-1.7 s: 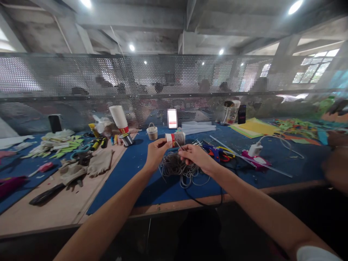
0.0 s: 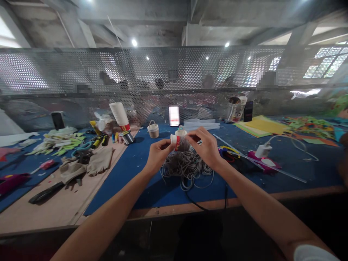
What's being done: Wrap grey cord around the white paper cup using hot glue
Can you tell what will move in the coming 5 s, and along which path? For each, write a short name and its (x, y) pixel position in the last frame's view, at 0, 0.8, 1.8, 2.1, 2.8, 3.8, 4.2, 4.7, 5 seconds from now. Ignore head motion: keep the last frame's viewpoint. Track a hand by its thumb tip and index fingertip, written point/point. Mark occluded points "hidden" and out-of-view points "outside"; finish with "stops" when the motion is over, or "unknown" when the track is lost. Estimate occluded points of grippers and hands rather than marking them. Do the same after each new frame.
white paper cup with red band: (179, 142) (180, 142) (182, 145) (182, 145) (182, 146) (183, 149) (183, 146) (180, 143) (178, 144)
left hand: (177, 144)/(178, 144) (178, 144)/(178, 144) (180, 147)/(180, 148) (180, 148)/(180, 150) (180, 149)/(180, 151) (181, 151)/(182, 153) (181, 149)/(180, 150) (176, 144)/(177, 143) (175, 142)/(176, 141)
right hand: (188, 137)/(187, 137) (188, 137)/(187, 137) (189, 136)/(188, 136) (189, 135)/(189, 136) (189, 137)/(189, 137) (187, 140)/(188, 141) (191, 135)/(188, 135) (187, 142)/(190, 136) (185, 146)/(187, 138)

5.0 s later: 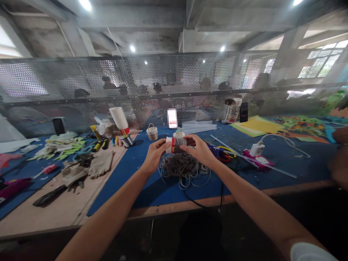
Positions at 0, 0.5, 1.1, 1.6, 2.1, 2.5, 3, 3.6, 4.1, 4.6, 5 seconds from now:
white paper cup with red band: (176, 145) (175, 145) (175, 145) (173, 143) (172, 141) (172, 139) (174, 140) (175, 141) stops
blue hot glue gun: (216, 152) (216, 152) (216, 152) (216, 152) (216, 152) (216, 152) (216, 152) (215, 156) (217, 152) (218, 143) (205, 140)
right hand: (182, 146)/(184, 139) (181, 148)/(183, 139) (184, 146)/(182, 147) (190, 147)/(188, 146) (201, 164)/(201, 165) (196, 166)/(199, 169) (210, 147)/(209, 148) (211, 152)/(221, 162) (220, 149)/(223, 158) (220, 145)/(219, 147) (206, 144)/(204, 145)

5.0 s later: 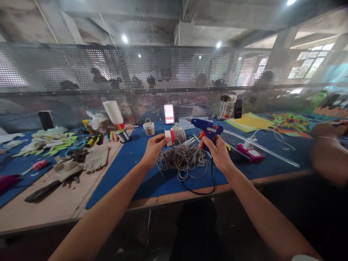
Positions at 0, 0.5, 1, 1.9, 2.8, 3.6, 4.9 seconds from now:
blue hot glue gun: (208, 128) (193, 133) (194, 138) (194, 139) stops
right hand: (204, 137)/(202, 139) (189, 141)/(187, 142) (189, 147)/(191, 148) (189, 146)/(191, 146) (189, 147)/(191, 148) stops

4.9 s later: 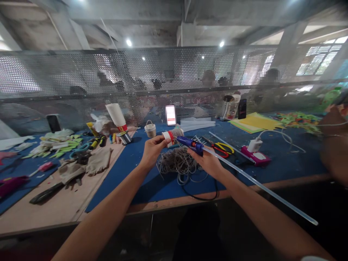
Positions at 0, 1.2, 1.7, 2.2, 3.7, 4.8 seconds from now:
blue hot glue gun: (192, 145) (195, 142) (224, 140) (222, 149) stops
right hand: (189, 151)/(191, 152) (193, 149)/(194, 146) (225, 138)/(219, 144) (218, 144)/(219, 149) (184, 142)/(184, 141) (180, 133)/(180, 133)

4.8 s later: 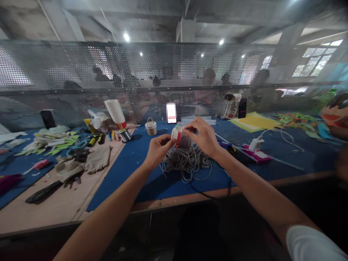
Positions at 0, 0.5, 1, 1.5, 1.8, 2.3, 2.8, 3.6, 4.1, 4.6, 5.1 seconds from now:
right hand: (184, 130)/(184, 131) (186, 129)/(186, 131) (185, 129)/(185, 130) (186, 130)/(187, 131) (186, 130)/(186, 131) (186, 132)/(187, 132) (183, 134)/(185, 135) (189, 142)/(191, 136) (187, 145)/(191, 133) (197, 137)/(191, 127) (196, 132)/(196, 133)

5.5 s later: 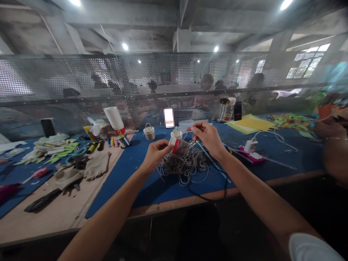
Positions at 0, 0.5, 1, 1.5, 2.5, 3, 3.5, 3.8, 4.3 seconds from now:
white paper cup with red band: (179, 146) (180, 149) (181, 151) (181, 152) (176, 143) (172, 139) stops
left hand: (174, 146)/(173, 149) (176, 148)/(174, 151) (177, 150)/(174, 153) (175, 150)/(174, 153) (171, 143)/(172, 144) (167, 140)/(168, 140) stops
right hand: (192, 128)/(192, 130) (190, 125)/(190, 127) (188, 130)/(189, 132) (184, 138)/(185, 140) (190, 143)/(188, 144) (196, 161)/(191, 160) (225, 151)/(228, 155) (216, 151)/(225, 159) (226, 146)/(230, 154)

